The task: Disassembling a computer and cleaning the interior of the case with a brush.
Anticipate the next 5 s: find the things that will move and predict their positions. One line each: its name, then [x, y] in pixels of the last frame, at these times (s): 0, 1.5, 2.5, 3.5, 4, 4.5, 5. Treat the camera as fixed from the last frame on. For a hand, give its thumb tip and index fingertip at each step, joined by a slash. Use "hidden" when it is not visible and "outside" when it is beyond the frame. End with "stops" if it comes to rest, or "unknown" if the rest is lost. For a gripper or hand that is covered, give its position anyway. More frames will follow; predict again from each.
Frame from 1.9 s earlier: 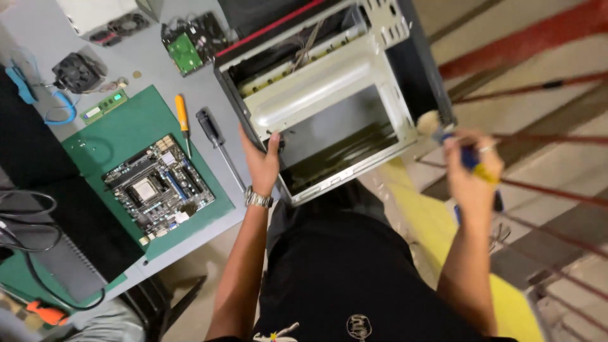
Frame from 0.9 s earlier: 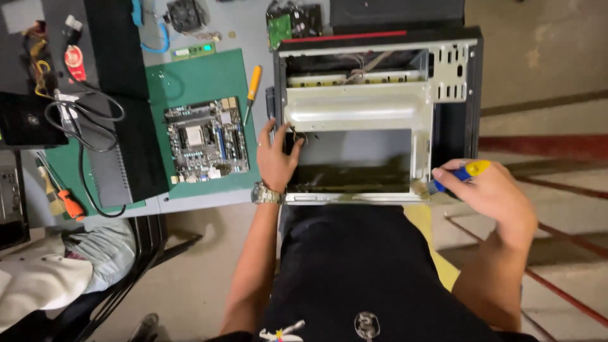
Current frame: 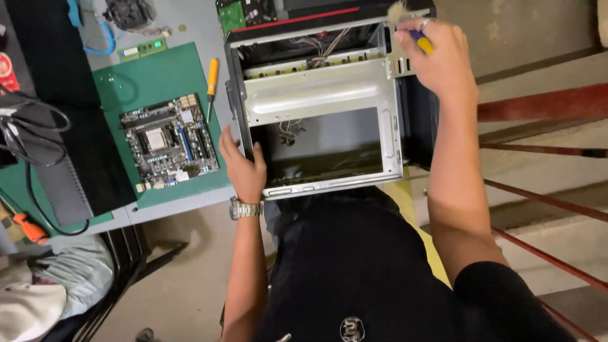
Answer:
blue and yellow handled brush: [411, 31] [244, 131] [330, 82] [426, 69] [308, 79] [422, 34] [424, 35]
left hand: [260, 144]/[234, 124] [260, 147]/[245, 132] stops
right hand: [394, 42]/[395, 40] [233, 139]/[232, 135] [317, 85]/[320, 86] [413, 58]/[422, 64] [294, 80]/[291, 84] [423, 26]/[415, 33] [427, 20]/[418, 29]

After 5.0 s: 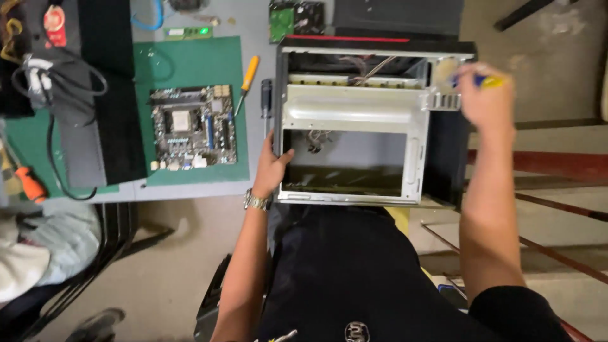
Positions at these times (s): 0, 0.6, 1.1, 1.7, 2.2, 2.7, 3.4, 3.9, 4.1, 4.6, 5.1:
blue and yellow handled brush: [467, 79] [488, 83] [499, 84] [492, 75] [485, 98] [477, 137] [425, 172] [436, 94] [410, 154] [429, 122] [360, 68]
open computer case: [372, 123] [366, 125] [362, 126] [353, 125] [356, 122] [353, 116] [353, 114] [355, 125] [354, 125] [356, 128] [361, 125]
left hand: [292, 148]/[273, 129] [292, 147]/[272, 128] [291, 152]/[269, 132] [283, 156]/[261, 139] [323, 111]/[301, 77] [333, 113]/[309, 81] [332, 114]/[306, 83] [331, 112]/[307, 83] [332, 111]/[308, 83] [332, 111]/[308, 83] [294, 103]/[263, 81]
right hand: [474, 66]/[462, 72] [484, 69]/[474, 93] [490, 71]/[477, 90] [480, 75]/[473, 96] [476, 89]/[468, 107] [467, 135]/[463, 138] [412, 170]/[417, 183] [422, 96]/[421, 86] [400, 151]/[407, 155] [418, 112]/[420, 128] [345, 68]/[342, 64]

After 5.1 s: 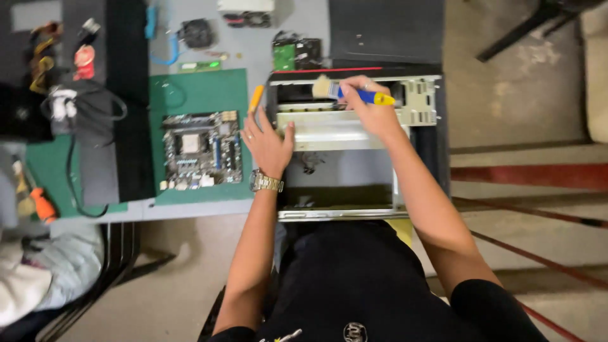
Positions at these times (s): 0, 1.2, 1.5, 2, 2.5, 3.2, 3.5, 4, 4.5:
blue and yellow handled brush: [353, 93] [449, 93] [432, 89] [370, 91] [359, 82] [380, 82] [304, 95] [302, 89] [298, 85]
left hand: [295, 126]/[266, 107] [287, 128]/[265, 121] [287, 127]/[266, 120] [288, 127]/[267, 120] [290, 127]/[267, 120] [289, 127]/[266, 117] [293, 128]/[270, 119] stops
right hand: [340, 93]/[337, 90] [440, 89]/[442, 86] [416, 87]/[415, 88] [363, 97]/[372, 101] [349, 81]/[352, 81] [363, 77]/[374, 80] [295, 93]/[300, 92] [287, 94]/[295, 95] [289, 89]/[299, 89]

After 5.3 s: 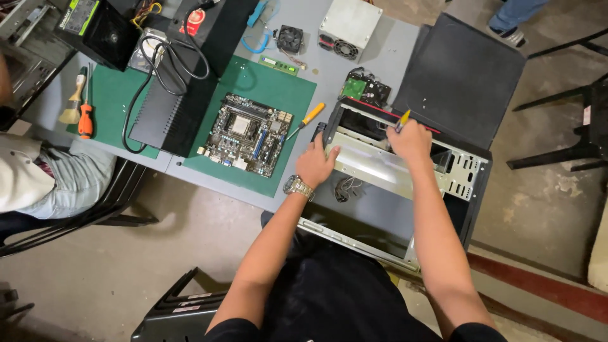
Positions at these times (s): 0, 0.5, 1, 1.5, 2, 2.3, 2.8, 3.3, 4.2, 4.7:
blue and yellow handled brush: [400, 124] [404, 136] [425, 148] [447, 165] [437, 150] [476, 181] [454, 226] [461, 235] [468, 236] [457, 243]
open computer case: [391, 188] [393, 189] [392, 191] [391, 190] [390, 188] [388, 190] [379, 194] [380, 194] [385, 195] [386, 196]
left hand: [339, 148]/[322, 134] [337, 147]/[321, 134] [338, 149]/[322, 135] [338, 148]/[323, 134] [338, 150]/[321, 137] [336, 149]/[320, 136] [334, 148]/[318, 134] [367, 150]/[361, 131] [390, 160]/[377, 150] [388, 163]/[376, 149]
right hand: [384, 129]/[395, 133] [391, 133]/[401, 140] [414, 139]/[416, 142] [437, 154]/[439, 159] [425, 150]/[427, 158] [466, 177]/[469, 183] [445, 214]/[453, 229] [457, 220]/[456, 238] [470, 222]/[455, 221] [446, 240]/[438, 249]

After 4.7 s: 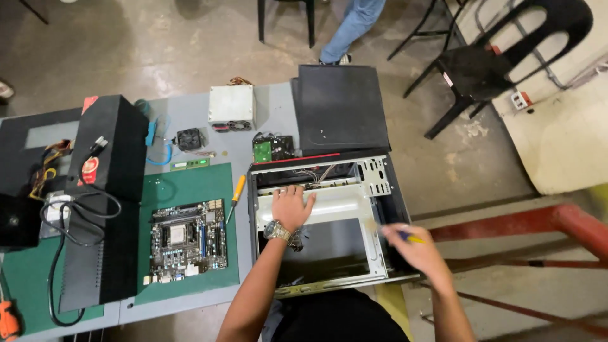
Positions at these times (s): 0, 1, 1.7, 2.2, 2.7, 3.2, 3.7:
blue and yellow handled brush: [397, 233] [409, 264] [385, 272] [411, 227] [424, 254] [398, 161] [416, 224]
right hand: [388, 235]/[388, 246] [391, 270]/[387, 267] [381, 269]/[385, 269] [402, 222]/[405, 217] [405, 240]/[411, 254] [394, 153]/[398, 162] [412, 215]/[415, 231]

